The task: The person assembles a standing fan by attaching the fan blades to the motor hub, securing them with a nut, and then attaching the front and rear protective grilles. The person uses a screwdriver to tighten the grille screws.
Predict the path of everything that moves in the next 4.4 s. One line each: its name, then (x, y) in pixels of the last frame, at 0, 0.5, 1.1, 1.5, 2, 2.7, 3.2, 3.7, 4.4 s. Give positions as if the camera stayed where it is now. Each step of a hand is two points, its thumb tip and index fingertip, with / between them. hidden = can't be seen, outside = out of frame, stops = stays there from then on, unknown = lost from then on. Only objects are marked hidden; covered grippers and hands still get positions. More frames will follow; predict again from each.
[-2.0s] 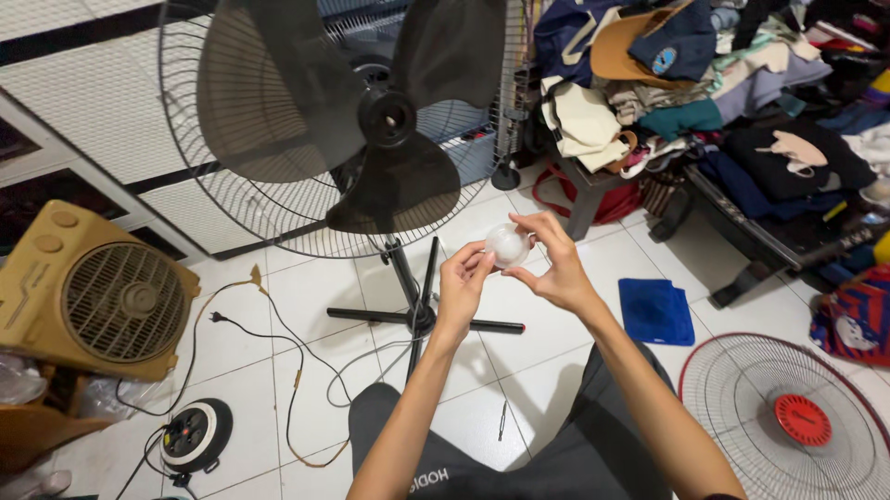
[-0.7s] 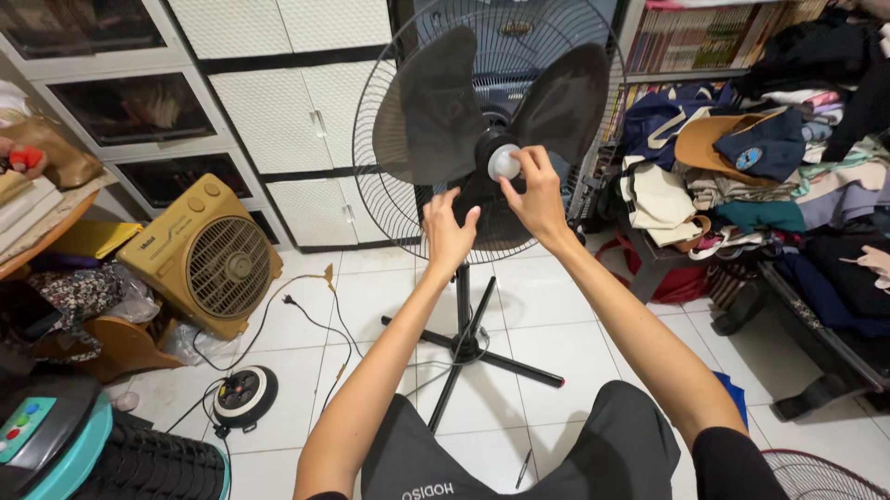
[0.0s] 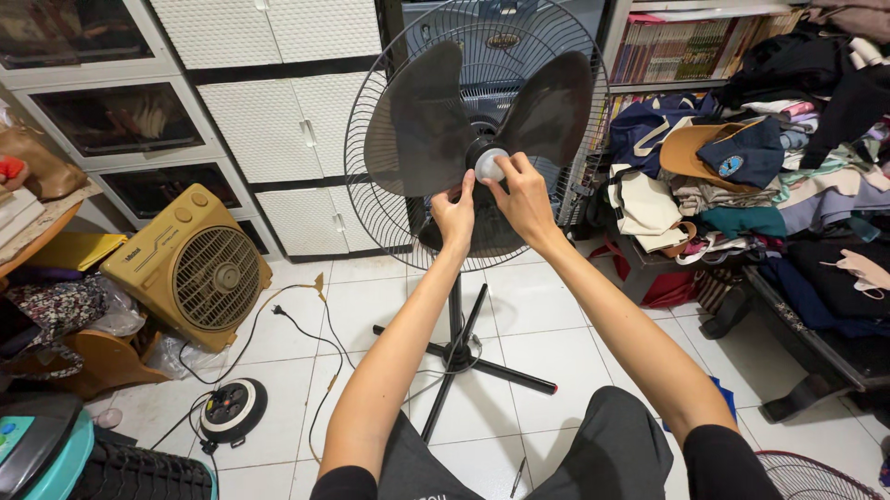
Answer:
left hand: (471, 171)/(469, 178) (466, 176)/(472, 185) (468, 179)/(472, 181) (467, 176)/(473, 183) (466, 179)/(473, 182) (468, 178)/(472, 192) (465, 176)/(467, 191) (452, 175)/(458, 182) (454, 172)/(456, 180)
right hand: (486, 181)/(497, 160) (486, 154)/(506, 184) (476, 173)/(501, 168) (490, 155)/(499, 180) (481, 178)/(497, 160) (487, 183)/(488, 162) (482, 179)/(491, 160) (479, 178)/(500, 161) (485, 183)/(491, 162)

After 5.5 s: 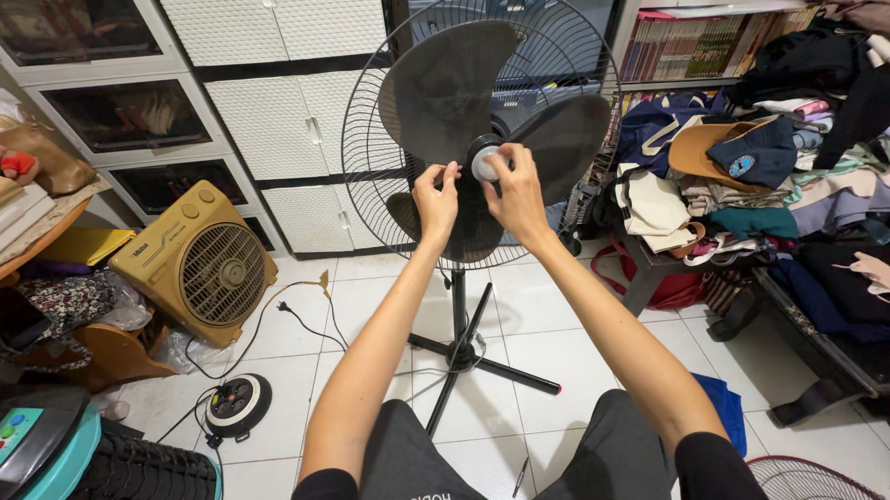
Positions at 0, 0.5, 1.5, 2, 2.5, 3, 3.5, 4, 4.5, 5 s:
right hand: (488, 185)/(488, 161) (483, 180)/(492, 159) (483, 174)/(495, 154) (484, 174)/(501, 160) (486, 166)/(506, 167) (484, 166)/(505, 163) (482, 170)/(506, 167) (477, 171)/(503, 161) (473, 172)/(506, 164) (480, 184)/(486, 164)

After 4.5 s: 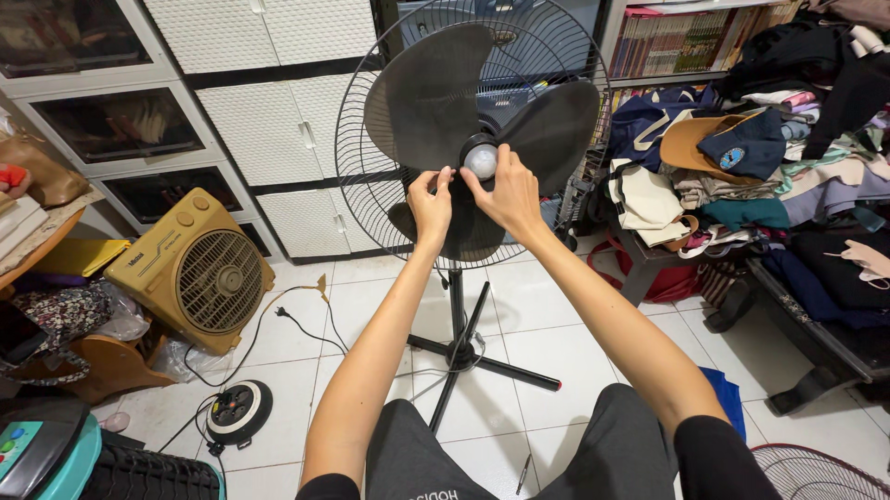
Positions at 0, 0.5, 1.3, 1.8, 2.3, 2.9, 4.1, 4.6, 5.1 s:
left hand: (446, 168)/(448, 173) (444, 167)/(442, 182) (443, 172)/(446, 175) (443, 172)/(445, 180) (431, 232)/(400, 216) (416, 257)/(387, 245) (427, 267)/(428, 259) (493, 303)/(493, 296) (635, 382)/(640, 381)
right hand: (465, 172)/(497, 162) (473, 183)/(478, 163) (469, 173)/(498, 168) (470, 176)/(488, 166) (512, 155)/(531, 106) (551, 223)/(562, 229) (518, 256)/(531, 222) (565, 287)/(580, 263) outside/(788, 482)

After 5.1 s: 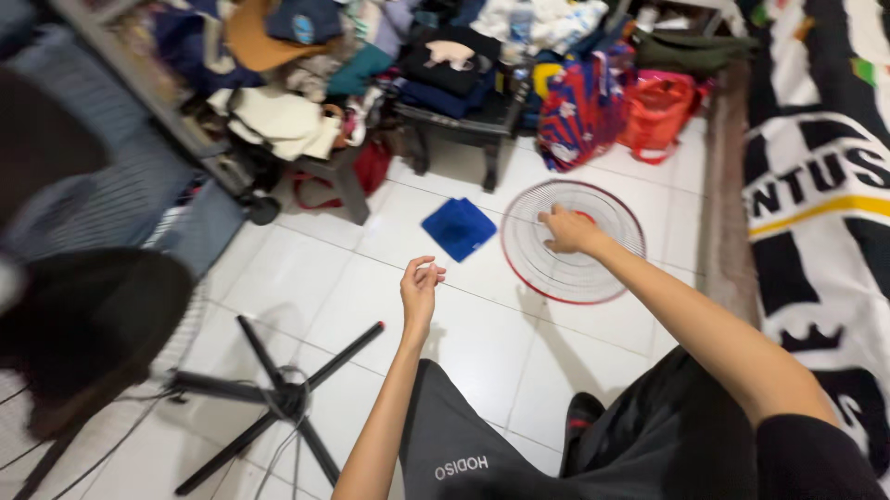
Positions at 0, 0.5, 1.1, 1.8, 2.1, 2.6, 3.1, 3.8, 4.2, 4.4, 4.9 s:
red-rimmed front wire grille: (574, 240) (574, 240) (582, 219) (581, 232) (567, 277) (564, 289) (568, 281) (470, 238) (407, 285) (397, 293) (388, 324)
left hand: (434, 264)/(435, 259) (532, 255)/(531, 252) (543, 257)/(542, 256) (530, 262)/(527, 261) (509, 279)/(481, 283) (488, 289)/(485, 303) (485, 265)/(495, 274) (364, 276)/(368, 283) (304, 350)/(312, 357) (303, 361)/(311, 370) (317, 372)/(321, 377)
right hand: (547, 244)/(542, 217) (601, 276)/(611, 257) (588, 261)/(592, 261) (572, 273)/(590, 274) (601, 283)/(618, 285) (628, 280)/(642, 293) (651, 287)/(639, 293) (568, 198)/(562, 203) (486, 219)/(478, 220) (467, 225)/(460, 227) (395, 223)/(399, 232)

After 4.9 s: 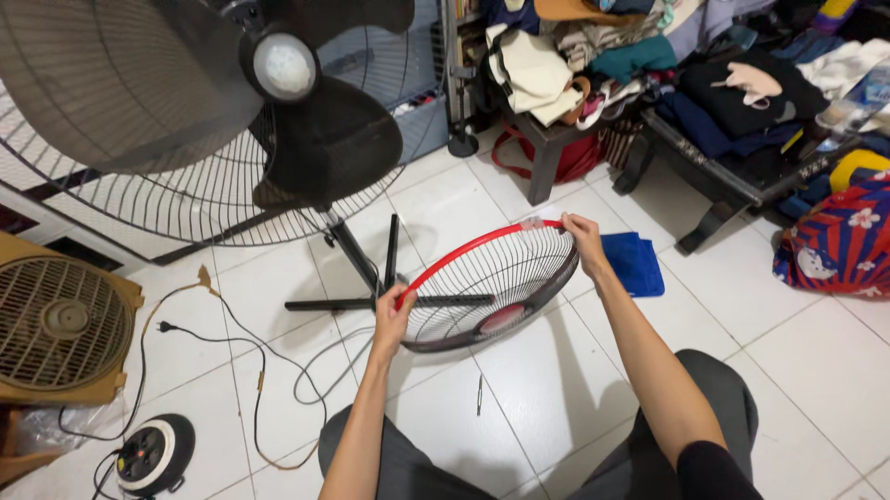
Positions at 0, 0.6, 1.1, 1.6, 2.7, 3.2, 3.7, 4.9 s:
red-rimmed front wire grille: (492, 294) (485, 284) (480, 282) (470, 272) (461, 264) (476, 261) (529, 114) hidden
small thin screwdriver: (480, 394) (480, 394) (480, 394) (480, 394) (487, 384) (559, 223) (660, 4) hidden
left hand: (415, 286)/(414, 292) (411, 287)/(407, 296) (400, 284)/(398, 285) (400, 285)/(400, 289) (404, 279)/(406, 286) (429, 277)/(429, 286) (421, 169)/(420, 188) unknown
right hand: (563, 215)/(559, 226) (530, 211)/(528, 212) (520, 209)/(524, 216) (556, 228)/(568, 231) (483, 372)/(488, 375) (544, 225)/(543, 228) (609, 51)/(608, 54) unknown

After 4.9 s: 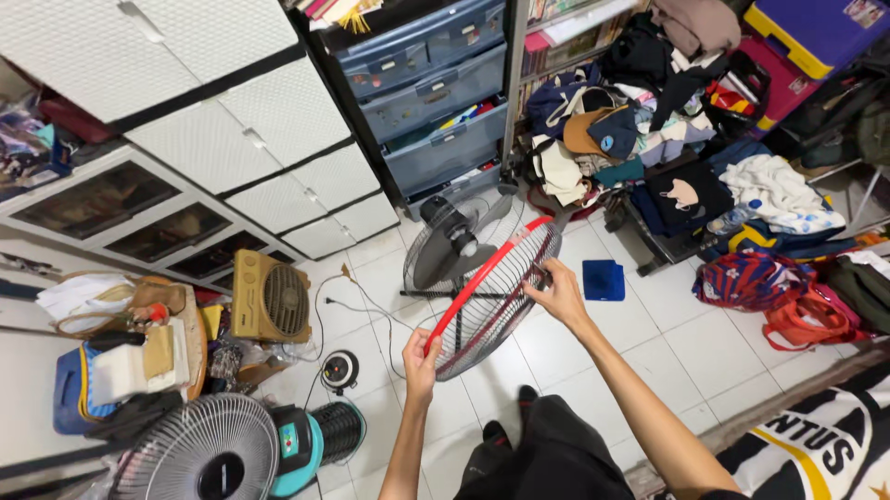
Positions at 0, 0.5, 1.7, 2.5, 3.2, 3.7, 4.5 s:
red-rimmed front wire grille: (496, 299) (488, 250) (464, 225) (461, 221) (464, 221) (465, 218) (486, 206)
small thin screwdriver: (544, 276) (507, 198) (453, 172) (449, 170) (452, 174) (453, 164) (475, 167)
left hand: (440, 336)/(436, 342) (443, 271)/(434, 271) (450, 223)/(450, 192) (446, 217)/(450, 189) (461, 229)/(445, 184) (464, 226)/(447, 185) (489, 214)/(461, 178)
right hand: (525, 288)/(541, 278) (506, 247)/(521, 239) (480, 235)/(496, 231) (478, 229)/(492, 224) (481, 227)/(493, 220) (483, 220)/(493, 214) (451, 240)/(492, 228)

